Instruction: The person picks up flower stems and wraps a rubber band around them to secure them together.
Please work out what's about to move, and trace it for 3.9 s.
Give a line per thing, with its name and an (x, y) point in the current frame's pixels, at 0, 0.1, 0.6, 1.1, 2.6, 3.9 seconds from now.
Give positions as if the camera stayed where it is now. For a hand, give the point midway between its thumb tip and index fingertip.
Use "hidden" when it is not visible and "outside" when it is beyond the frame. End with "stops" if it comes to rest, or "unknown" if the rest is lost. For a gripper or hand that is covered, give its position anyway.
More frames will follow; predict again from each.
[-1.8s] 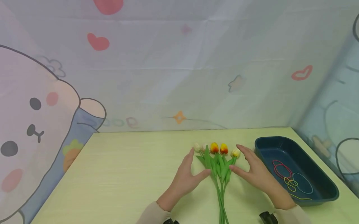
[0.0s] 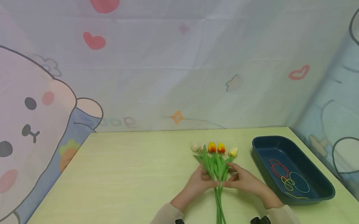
bunch of artificial tulips: (218, 175) (217, 176) (216, 176) (215, 176) (211, 174) (198, 155)
left hand: (212, 168) (213, 168) (215, 171) (216, 174) (213, 176) (202, 155)
right hand: (220, 169) (220, 170) (216, 173) (215, 173) (210, 169) (202, 170)

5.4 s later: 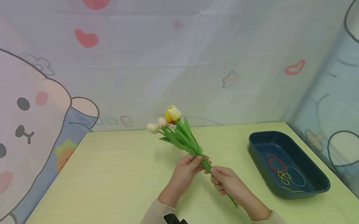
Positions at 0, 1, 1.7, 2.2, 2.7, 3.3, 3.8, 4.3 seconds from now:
right hand: (207, 170) (208, 175) (209, 175) (235, 152) (259, 140) (272, 148) (271, 157) (269, 165)

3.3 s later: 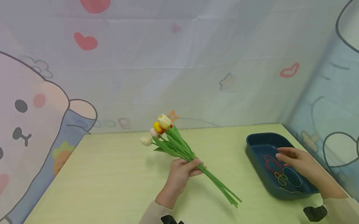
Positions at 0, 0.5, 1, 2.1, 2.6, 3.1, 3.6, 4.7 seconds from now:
bunch of artificial tulips: (189, 156) (189, 156) (189, 156) (189, 156) (188, 156) (187, 155) (185, 154) (181, 152)
yellow rubber band: (281, 179) (281, 179) (281, 179) (278, 179) (278, 178) (277, 173) (277, 168) (258, 167)
left hand: (199, 158) (198, 159) (198, 159) (198, 159) (198, 158) (197, 157) (195, 156) (191, 153)
right hand: (269, 149) (268, 158) (266, 166) (267, 170) (266, 170) (269, 164) (269, 158) (253, 158)

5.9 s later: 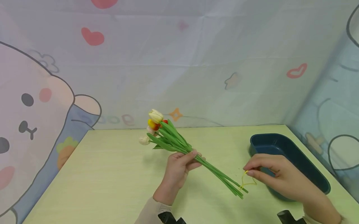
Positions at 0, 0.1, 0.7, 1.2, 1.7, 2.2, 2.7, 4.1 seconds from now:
bunch of artificial tulips: (186, 149) (186, 149) (191, 152) (195, 156) (198, 158) (199, 160) (201, 161) (193, 157)
yellow rubber band: (248, 180) (245, 179) (235, 182) (229, 184) (221, 183) (216, 179) (215, 176) (215, 168)
left hand: (196, 150) (195, 151) (199, 154) (203, 158) (206, 162) (208, 163) (209, 165) (200, 161)
right hand: (242, 170) (239, 170) (226, 167) (218, 163) (210, 159) (204, 158) (202, 155) (221, 146)

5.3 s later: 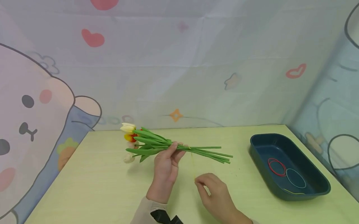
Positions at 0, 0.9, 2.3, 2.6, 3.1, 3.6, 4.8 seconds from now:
bunch of artificial tulips: (168, 146) (170, 146) (166, 143) (161, 143) (173, 144) (179, 148) (172, 144)
yellow rubber band: (192, 159) (200, 159) (190, 157) (187, 158) (201, 163) (200, 173) (195, 164)
left hand: (177, 141) (185, 145) (174, 140) (173, 140) (185, 145) (186, 151) (184, 145)
right hand: (193, 179) (214, 169) (197, 176) (190, 184) (215, 166) (215, 162) (199, 171)

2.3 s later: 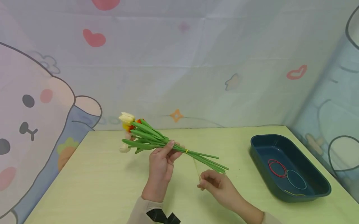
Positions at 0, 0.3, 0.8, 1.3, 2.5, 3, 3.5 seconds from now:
bunch of artificial tulips: (166, 144) (161, 144) (174, 145) (180, 148) (173, 145) (180, 149) (178, 148)
yellow rubber band: (191, 158) (188, 158) (201, 164) (201, 173) (195, 164) (198, 176) (195, 176)
left hand: (175, 140) (173, 140) (186, 146) (187, 151) (185, 146) (189, 151) (184, 149)
right hand: (197, 177) (191, 185) (216, 167) (215, 163) (199, 172) (212, 174) (211, 189)

